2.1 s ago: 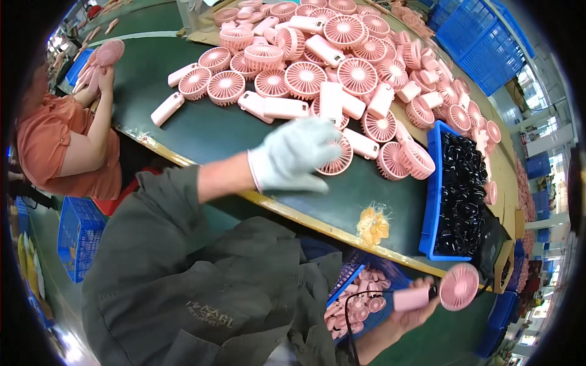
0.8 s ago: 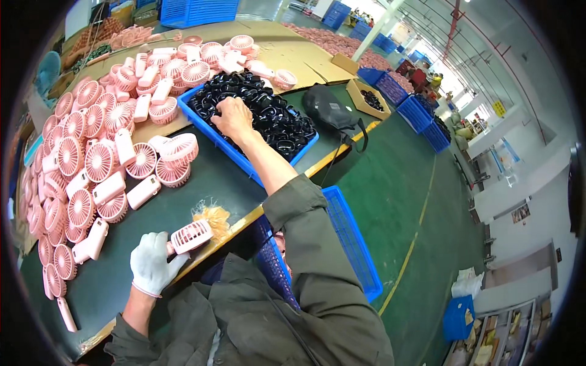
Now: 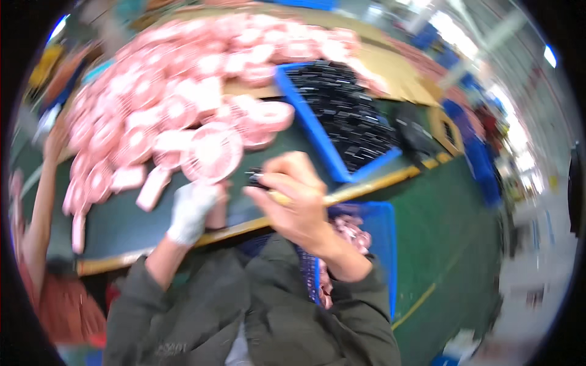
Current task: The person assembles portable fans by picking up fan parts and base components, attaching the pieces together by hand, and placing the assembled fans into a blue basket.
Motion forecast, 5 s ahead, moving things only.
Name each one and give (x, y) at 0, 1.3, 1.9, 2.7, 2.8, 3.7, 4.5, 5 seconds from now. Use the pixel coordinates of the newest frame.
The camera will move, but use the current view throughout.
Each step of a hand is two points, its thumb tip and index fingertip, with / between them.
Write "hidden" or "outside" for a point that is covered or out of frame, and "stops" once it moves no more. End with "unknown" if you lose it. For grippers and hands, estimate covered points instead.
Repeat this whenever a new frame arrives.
pink handheld fan: (212, 172) (248, 199) (282, 215) (396, 239) (382, 252) hidden hidden hidden
pink handheld fan: (153, 144) (153, 144) (153, 144) (153, 144) (153, 144) (132, 196) (223, 221) (225, 219)
black plastic base ring: (256, 179) (253, 207) (270, 227) (397, 235) hidden hidden hidden hidden
left hand: (216, 189)/(224, 191) (231, 190)/(262, 216) (256, 202)/(273, 240) (196, 171)/(182, 142) (182, 161)/(171, 134) (151, 184)/(139, 183) (226, 238)/(213, 214) (223, 232)/(206, 224)
right hand: (251, 191)/(264, 178) (270, 187)/(239, 200) (284, 221)/(254, 204) (406, 235)/(392, 228) (385, 247)/(378, 246) (313, 91)/(322, 87) (327, 81)/(324, 80) (340, 93)/(339, 100)

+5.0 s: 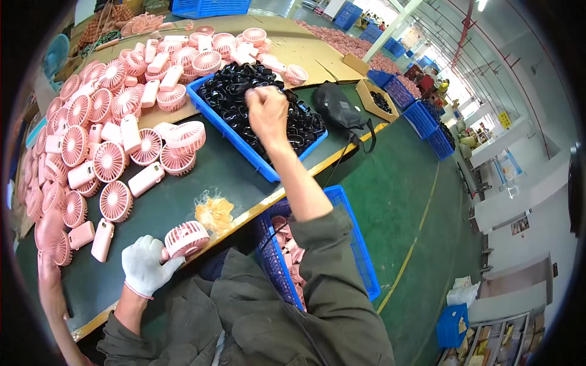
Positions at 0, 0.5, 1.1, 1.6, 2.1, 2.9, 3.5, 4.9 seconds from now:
pink handheld fan: (173, 247) (132, 241) (154, 236) (152, 226) (178, 229) (218, 221) (330, 239) hidden
pink handheld fan: (111, 217) (111, 217) (111, 217) (111, 217) (111, 217) (111, 217) (112, 232) (172, 235)
black plastic base ring: (256, 91) (175, 229) (162, 243) (158, 240) (185, 232) (219, 222) hidden hidden
left hand: (177, 260)/(159, 257) (131, 254)/(147, 239) (148, 229)/(175, 239) (162, 233)/(172, 243) (163, 221)/(196, 245) (225, 242)/(214, 229) (133, 247)/(110, 227) (174, 248)/(156, 247)
right hand: (251, 93)/(253, 99) (174, 227)/(175, 222) (165, 248)/(164, 243) (180, 232)/(177, 235) (187, 214)/(170, 220) (244, 225)/(188, 203) (335, 234)/(333, 231) (257, 106)/(255, 93)

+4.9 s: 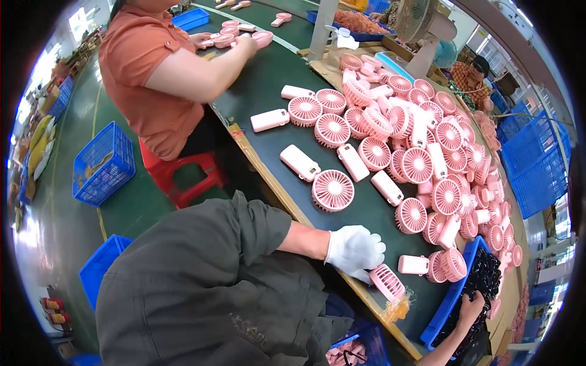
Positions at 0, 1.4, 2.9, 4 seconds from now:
pink handheld fan: (375, 271) (400, 295) outside hidden
pink handheld fan: (428, 266) (428, 266) (428, 266) (402, 258)
left hand: (365, 275)/(362, 257) (389, 314)/(381, 299) (390, 332)/(406, 311) (376, 263)/(387, 244)
right hand: (466, 291)/(475, 284) (396, 317)/(384, 313) outside/(418, 356) (455, 316)/(455, 315)

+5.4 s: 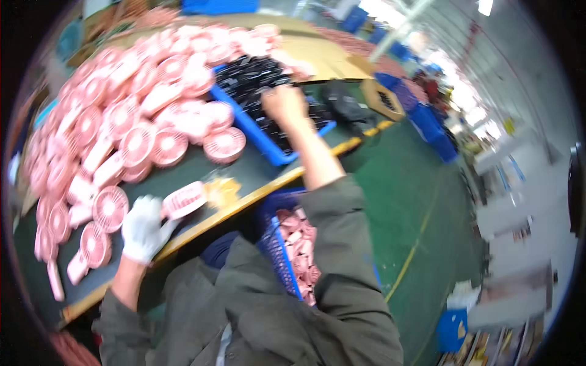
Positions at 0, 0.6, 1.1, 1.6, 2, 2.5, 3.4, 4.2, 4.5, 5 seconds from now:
pink handheld fan: (170, 207) (160, 201) (176, 190) (159, 203) (137, 212) (207, 197) (283, 196) hidden hidden hidden
black plastic base ring: hidden (255, 135) (209, 170) (158, 217) (138, 224) (208, 204) hidden hidden hidden hidden
left hand: (176, 218)/(161, 212) (168, 205)/(160, 217) (176, 211)/(185, 208) (136, 219)/(162, 204) (131, 212)/(149, 226) (185, 188)/(216, 219) (236, 215)/(214, 190) (111, 159)/(124, 166) (109, 157)/(125, 159) (117, 143)/(135, 135)
right hand: (273, 93)/(279, 99) (253, 128)/(260, 107) (194, 200)/(183, 188) (166, 242)/(164, 225) (183, 233)/(189, 220) (224, 182)/(197, 204) (287, 190)/(261, 190) (248, 144)/(249, 153) (224, 120)/(221, 125) (222, 95)/(205, 100)

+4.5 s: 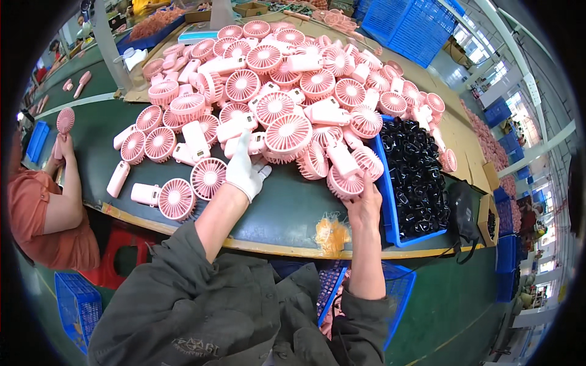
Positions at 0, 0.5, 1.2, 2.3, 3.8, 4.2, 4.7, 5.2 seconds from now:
bunch of pink handheld fans: (318, 151) (324, 150) (397, 97) (402, 95) hidden hidden hidden hidden
pink handheld fan: hidden hidden hidden hidden (324, 147) (302, 221) (295, 237) (268, 186)
left hand: (247, 130)/(258, 139) (264, 126)/(283, 129) (382, 62)/(389, 73) (389, 85)/(402, 86) (306, 139)/(308, 133) (281, 226)/(288, 214) (289, 248)/(278, 227) (278, 214)/(280, 207)
right hand: (369, 172)/(361, 172) (378, 147)/(359, 140) (438, 88)/(422, 80) (425, 108)/(428, 107) (414, 191)/(419, 185) (428, 181)/(432, 178) (425, 187)/(420, 190) (341, 230)/(342, 223)

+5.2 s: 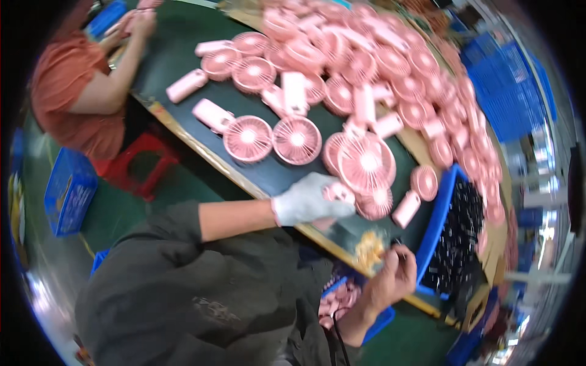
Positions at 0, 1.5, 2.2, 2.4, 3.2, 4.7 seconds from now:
pink handheld fan: (353, 179) (389, 267) (361, 338) hidden hidden hidden
pink handheld fan: (374, 199) (374, 199) (373, 187) (372, 216) (371, 219) (373, 251)
black plastic base ring: (397, 247) (377, 261) hidden hidden hidden hidden
left hand: (349, 210)/(350, 204) (385, 242)/(367, 274) (367, 176)/(381, 175) (355, 222)/(377, 205) (363, 225)/(362, 210) (366, 253)/(354, 262)
right hand: (389, 254)/(394, 249) (381, 263)/(398, 251) (373, 341)/(370, 333) (365, 335)/(360, 330) (454, 225)/(452, 230) (359, 282)/(379, 275)

